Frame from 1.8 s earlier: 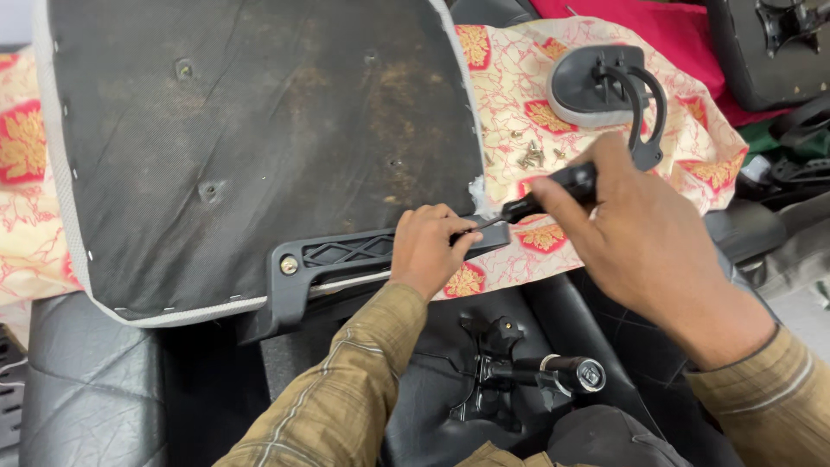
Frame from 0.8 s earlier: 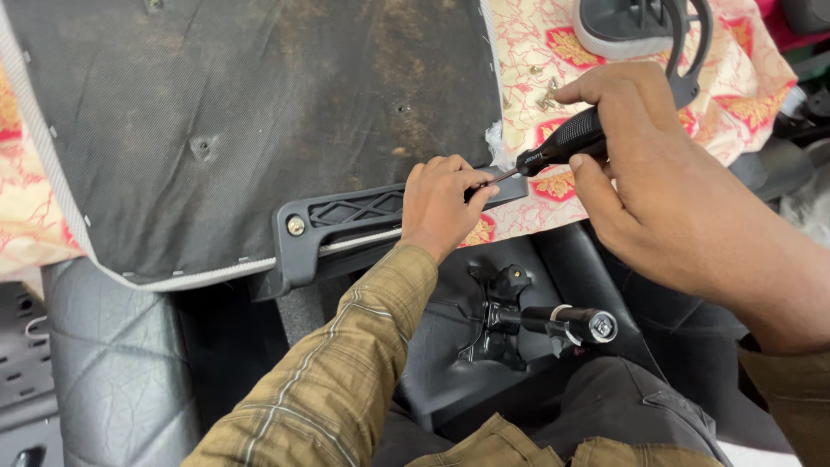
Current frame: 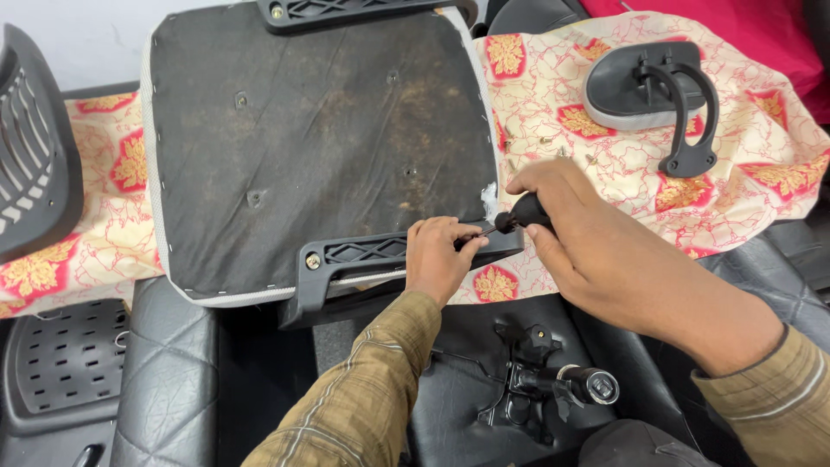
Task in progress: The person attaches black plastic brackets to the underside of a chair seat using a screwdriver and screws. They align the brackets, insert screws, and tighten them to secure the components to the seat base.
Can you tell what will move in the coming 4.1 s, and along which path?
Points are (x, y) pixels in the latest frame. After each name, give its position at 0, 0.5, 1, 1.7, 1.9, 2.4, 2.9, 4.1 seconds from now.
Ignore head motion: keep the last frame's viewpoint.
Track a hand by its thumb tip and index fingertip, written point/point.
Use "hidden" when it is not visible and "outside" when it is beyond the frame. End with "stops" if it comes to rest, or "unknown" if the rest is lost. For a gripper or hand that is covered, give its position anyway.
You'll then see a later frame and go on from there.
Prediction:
black-handled screwdriver: (520, 214) (519, 200) (541, 205) (510, 197) (507, 199) (526, 205) (512, 200) (521, 199)
left hand: (485, 242)/(477, 233) (485, 241)/(478, 232) (482, 242)/(475, 230) (483, 235)/(476, 227) (502, 228)/(487, 196) (572, 214)/(559, 180) (461, 244)/(447, 255) (471, 234)/(469, 245)
right hand: (526, 233)/(516, 185) (519, 209)/(532, 169) (555, 200)/(597, 184) (509, 207)/(494, 156) (511, 219)/(497, 172) (530, 225)/(507, 181) (516, 218)/(535, 181) (537, 196)/(550, 159)

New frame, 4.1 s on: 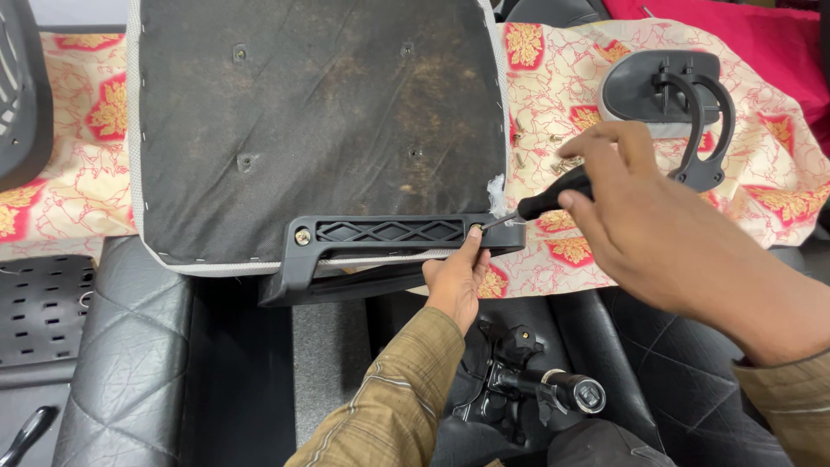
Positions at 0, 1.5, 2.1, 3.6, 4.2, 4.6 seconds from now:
black-handled screwdriver: (547, 200) (541, 203) (537, 207) (511, 198) (542, 205) (537, 200)
right hand: (566, 198)/(583, 160) (550, 192)/(575, 176) (561, 204)/(604, 193) (517, 218)/(537, 174) (538, 220)/(582, 202) (546, 228)/(547, 183)

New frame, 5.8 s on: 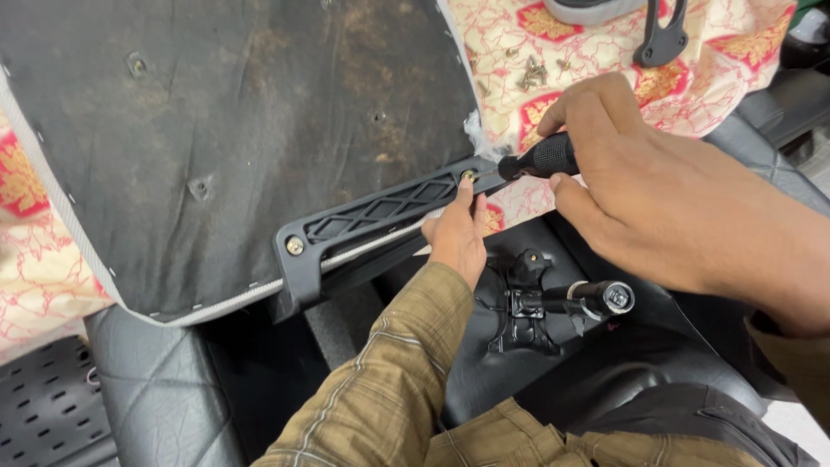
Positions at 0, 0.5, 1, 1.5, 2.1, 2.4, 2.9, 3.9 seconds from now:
black-handled screwdriver: (536, 160) (544, 155) (536, 152) (515, 139) (504, 137) (526, 141) (513, 140) (500, 130)
left hand: (467, 183)/(454, 199) (471, 187)/(464, 198) (478, 198)/(468, 169) (476, 186)/(472, 178) stops
right hand: (561, 184)/(591, 137) (564, 145)/(619, 123) (559, 130)/(602, 123) (519, 150)/(535, 100) (515, 154)/(517, 101) (536, 119)/(578, 106) (520, 164)/(553, 120) (527, 147)/(500, 92)

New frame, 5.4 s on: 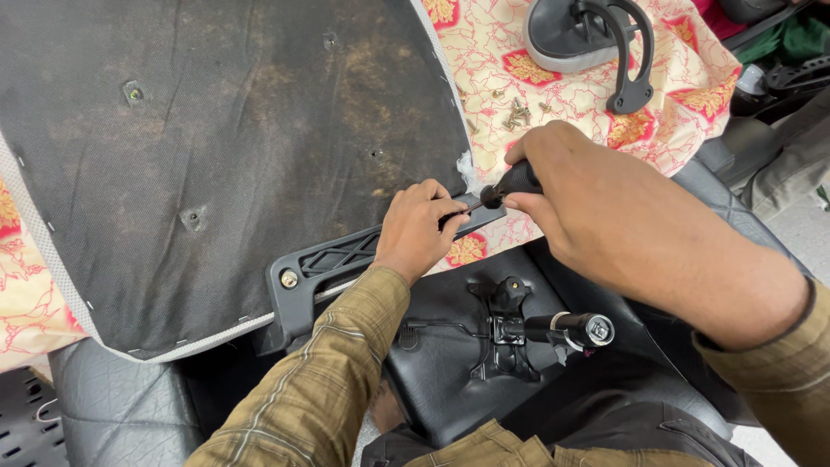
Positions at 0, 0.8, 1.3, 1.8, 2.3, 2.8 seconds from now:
right hand: (513, 205)/(531, 159) (527, 218)/(522, 175) (520, 180)/(546, 142) (521, 178)/(568, 156) (509, 186)/(539, 161) (519, 205)/(538, 159)

